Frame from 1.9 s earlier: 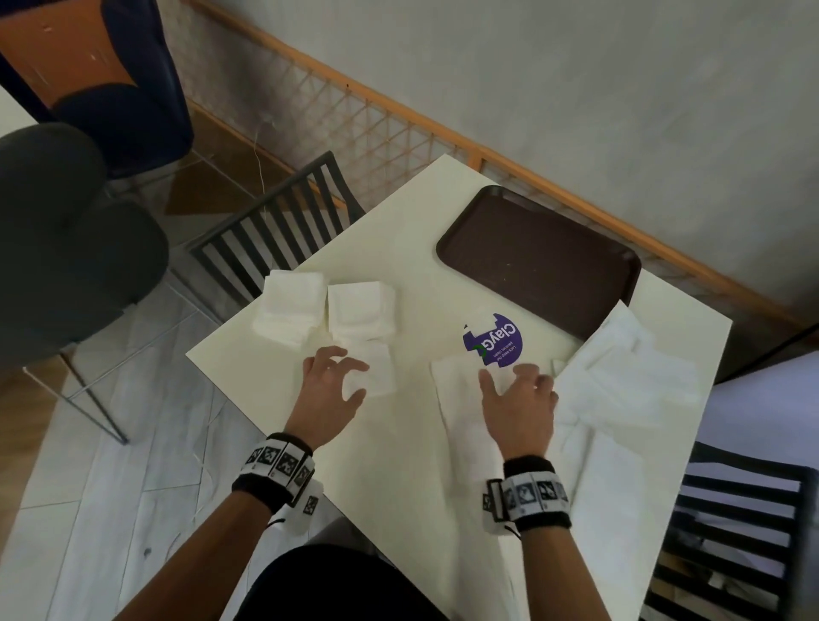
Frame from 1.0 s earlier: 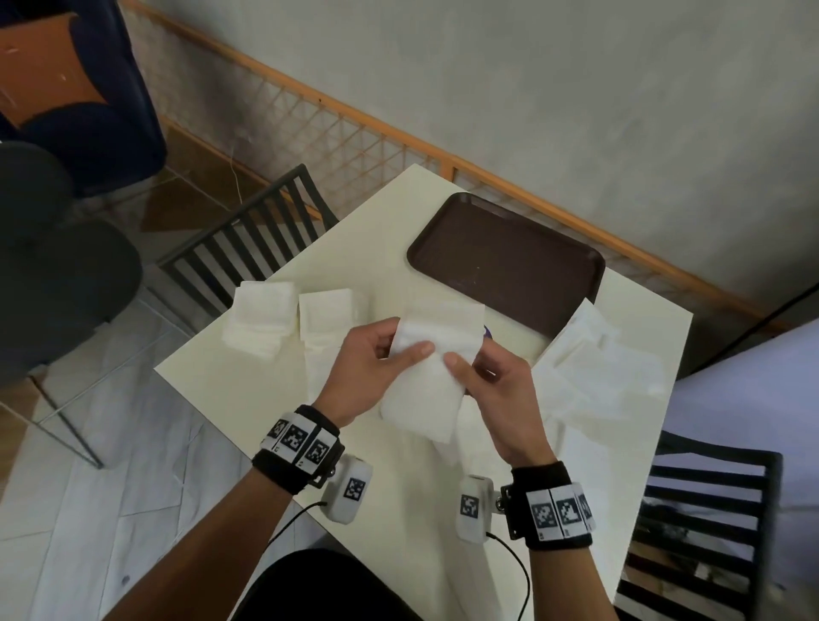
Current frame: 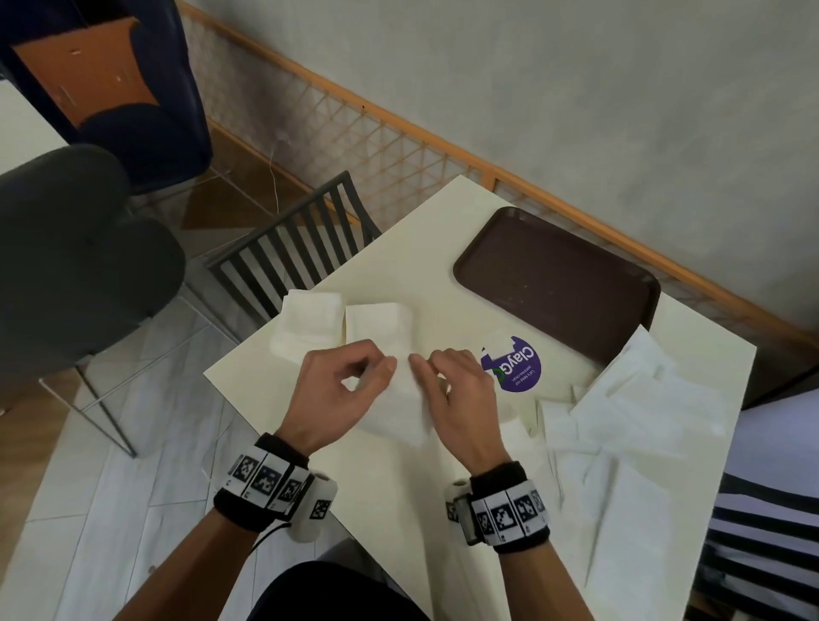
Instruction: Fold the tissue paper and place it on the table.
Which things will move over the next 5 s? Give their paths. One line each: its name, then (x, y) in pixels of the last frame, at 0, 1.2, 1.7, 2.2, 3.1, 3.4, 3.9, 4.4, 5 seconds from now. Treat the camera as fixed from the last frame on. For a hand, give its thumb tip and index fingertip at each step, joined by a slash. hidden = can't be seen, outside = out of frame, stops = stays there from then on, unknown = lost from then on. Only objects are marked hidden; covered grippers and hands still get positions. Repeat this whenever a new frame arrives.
white tissue: (397, 403) (377, 393) (377, 393) (377, 393) (377, 393) (377, 393) hidden hidden hidden
white tissue: hidden (482, 434) (519, 448) (538, 488) (568, 462) (610, 458) (573, 451) (505, 421) (427, 403)
left hand: (390, 359)/(380, 383) (456, 407)/(452, 385) (478, 401)/(478, 397) (473, 405)/(478, 410) (526, 440)/(506, 391) (543, 430)/(528, 383) (476, 381)/(494, 374) (434, 361)/(454, 375) (386, 357)/(406, 370)
right hand: (419, 356)/(437, 387) (498, 419)/(497, 415) (537, 435)/(532, 432) (519, 458)/(527, 427) (542, 430)/(563, 445) (592, 387)/(603, 407) (544, 395)/(541, 395) (530, 363)/(521, 367) (448, 344)/(458, 367)

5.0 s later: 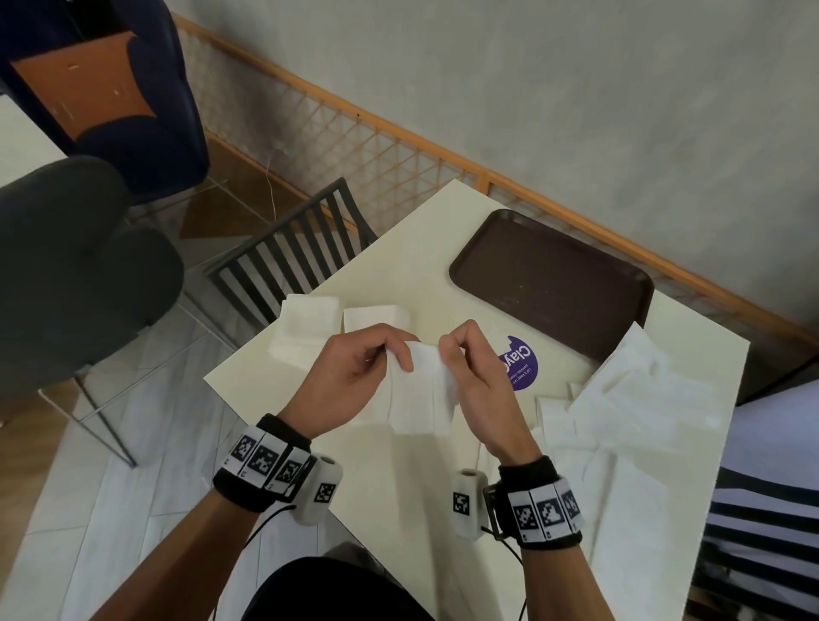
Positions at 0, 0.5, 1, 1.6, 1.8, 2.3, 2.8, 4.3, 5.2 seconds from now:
white tissue: (421, 388) (396, 389) (379, 388) (401, 413) (401, 413) (401, 413) hidden hidden hidden
white tissue: hidden (512, 465) (512, 465) (512, 465) (510, 481) (492, 419) (482, 408) (427, 406) (407, 445)
left hand: (383, 355)/(403, 367) (402, 365)/(401, 357) (346, 371)/(364, 361) (379, 435)/(383, 418) (396, 437)/(391, 428) (476, 416)/(457, 424) (428, 382)/(421, 375) (395, 363)/(387, 359) (391, 400)/(368, 408)
right hand: (444, 341)/(454, 363) (416, 354)/(430, 383) (414, 395)/(409, 392) (501, 451)/(506, 423) (503, 456)/(504, 453) (502, 375)/(498, 386) (473, 378)/(464, 368) (451, 360)/(451, 358) (430, 392)/(443, 410)

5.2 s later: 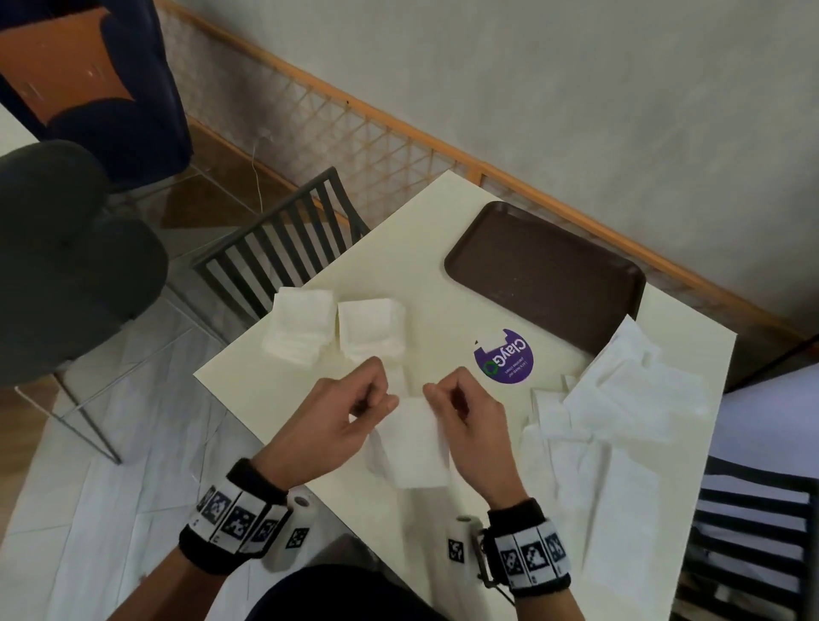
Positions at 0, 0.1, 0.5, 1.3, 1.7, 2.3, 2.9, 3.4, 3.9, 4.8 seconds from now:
white tissue: (412, 442) (401, 435) (377, 399) (395, 407) (395, 407) hidden hidden hidden hidden hidden
white tissue: (537, 471) (537, 471) (537, 471) (593, 496) (666, 510) (611, 475) (431, 422) (371, 413) (392, 400) (432, 431)
white tissue: (623, 519) (623, 519) (623, 519) (623, 519) (623, 519) (623, 519) (623, 519) (623, 519) (623, 519) (607, 494)
left hand: (394, 396)/(370, 404) (381, 395)/(361, 398) (356, 383)/(366, 375) (560, 488)/(532, 467) (557, 467)/(529, 437) (488, 406)/(488, 330) (366, 360)/(393, 375) (374, 389)/(351, 389) (382, 408)/(379, 383) (580, 479)/(565, 484)
right hand: (432, 387)/(444, 405) (437, 388)/(449, 393) (400, 389)/(400, 387) (599, 498)/(609, 468) (590, 470)/(574, 481) (515, 413)/(512, 395) (477, 358)/(455, 365) (395, 384)/(415, 370) (435, 399)/(437, 391) (619, 478)/(618, 459)

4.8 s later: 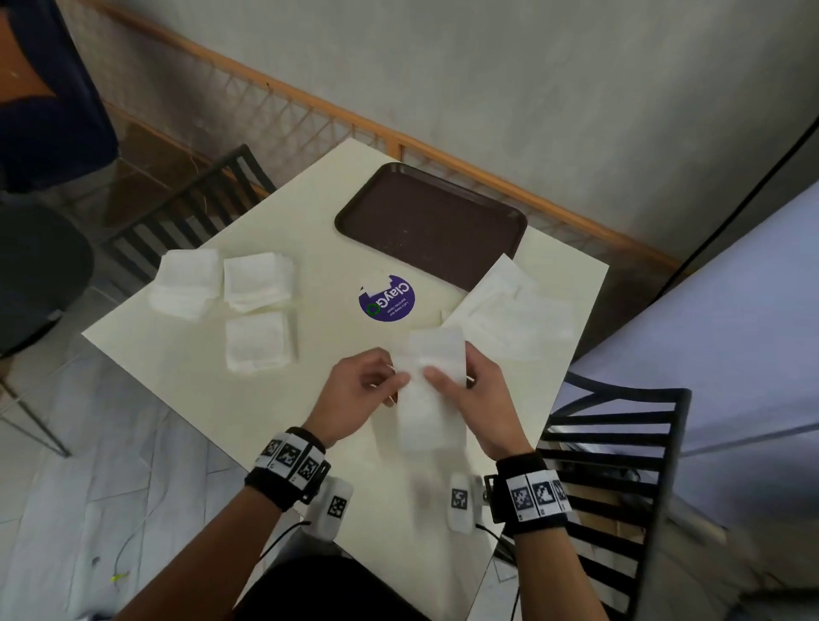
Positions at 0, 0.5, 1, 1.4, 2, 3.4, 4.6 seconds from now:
white tissue: (430, 388) (363, 333) (282, 319) (221, 325) (269, 333) hidden hidden
white tissue: (420, 377) (420, 377) (420, 377) (420, 377) (420, 377) (325, 282) (231, 318)
left hand: (405, 377)/(390, 381) (306, 296)/(318, 291) (214, 284)/(225, 287) (194, 279)/(195, 297) (251, 346)/(250, 328) (296, 290)/(302, 286) (241, 312)/(221, 305)
right hand: (432, 369)/(434, 355) (369, 309)/(364, 297) (305, 288)/(299, 288) (228, 266)/(243, 292) (277, 336)/(283, 320) (358, 288)/(347, 276) (266, 313)/(275, 306)

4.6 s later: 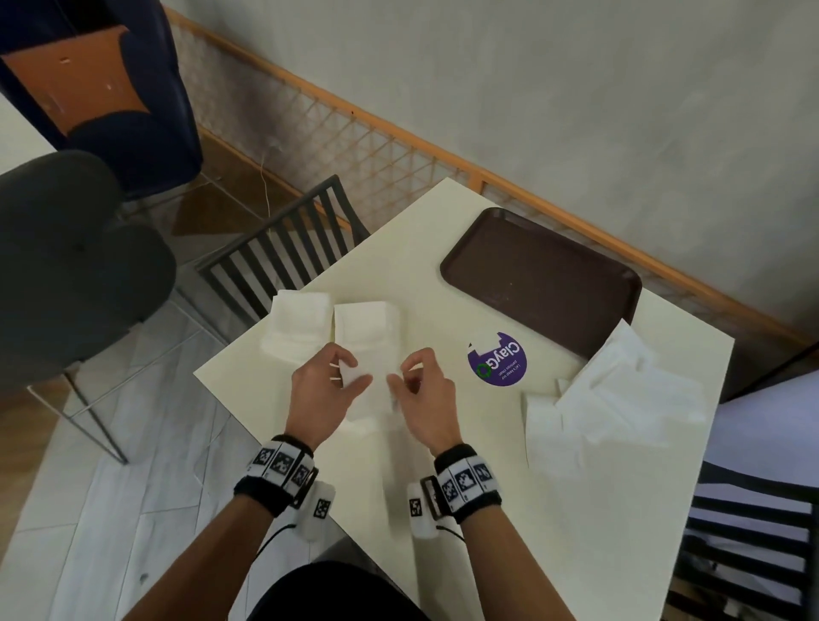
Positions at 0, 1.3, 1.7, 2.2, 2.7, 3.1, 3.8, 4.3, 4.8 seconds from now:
white tissue: (372, 391) (383, 424) (383, 424) (383, 424) (383, 424) hidden hidden hidden hidden
white tissue: (552, 433) (483, 412) (448, 392) (394, 372) (377, 375) (372, 401) (383, 395) (350, 391) (350, 391)
loose pile of white tissues: (630, 391) (630, 391) (630, 391) (630, 391) (630, 391) (630, 391) (630, 391) (623, 392) (568, 479)
left hand: (370, 377)/(353, 369) (460, 372)/(454, 378) (406, 347)/(398, 348) (405, 350)/(399, 354) (374, 353)/(349, 326) (362, 351)/(357, 362) (369, 414)/(369, 394) (475, 456)/(485, 450) (520, 482)/(510, 449)
right hand: (393, 378)/(405, 372) (499, 402)/(515, 409) (491, 390)/(507, 402) (411, 381)/(403, 364) (411, 349)/(401, 361) (379, 354)/(386, 377) (407, 393)/(416, 380) (618, 387)/(630, 364) (559, 462)/(565, 446)

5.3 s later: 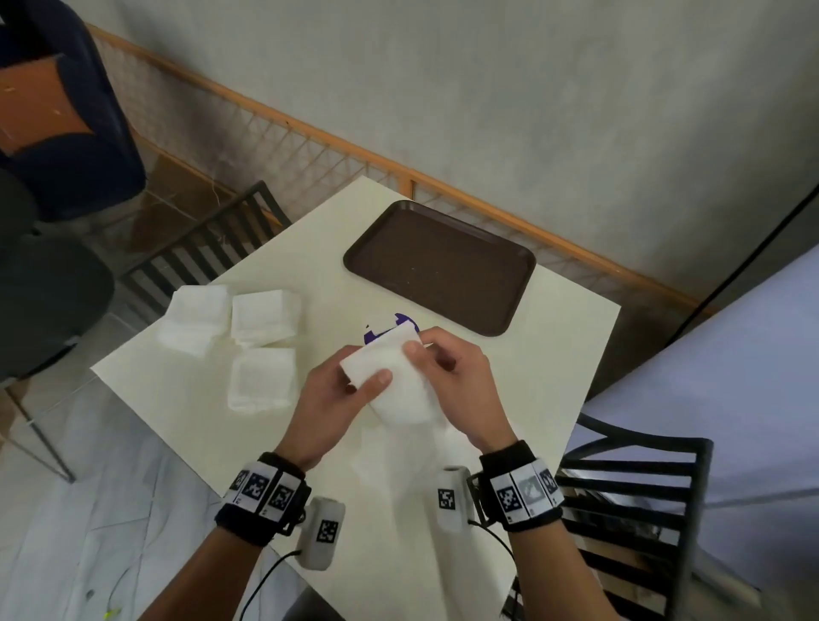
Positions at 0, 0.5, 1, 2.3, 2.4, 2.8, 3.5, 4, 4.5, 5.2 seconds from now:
white tissue: (394, 375) (291, 377) (200, 370) (234, 374) (242, 375) (243, 378) (243, 378) hidden hidden hidden
white tissue: hidden hidden hidden (430, 401) (430, 401) (432, 394) (347, 375) (320, 377) (297, 357) (212, 347)
left hand: (383, 363)/(380, 359) (305, 349)/(298, 334) (227, 334)/(217, 343) (247, 391)/(250, 359) (251, 399)/(254, 366) (257, 413)/(266, 396) (351, 368)/(355, 351) (287, 345)/(301, 346) (277, 324)/(279, 328) (220, 343)/(219, 326)
right hand: (412, 343)/(411, 357) (352, 334)/(355, 342) (307, 335)/(290, 341) (287, 370)/(284, 366) (287, 377)/(286, 372) (437, 407)/(454, 378) (367, 344)/(366, 337) (363, 359)/(348, 355) (359, 335)/(331, 328) (320, 318)/(317, 348)

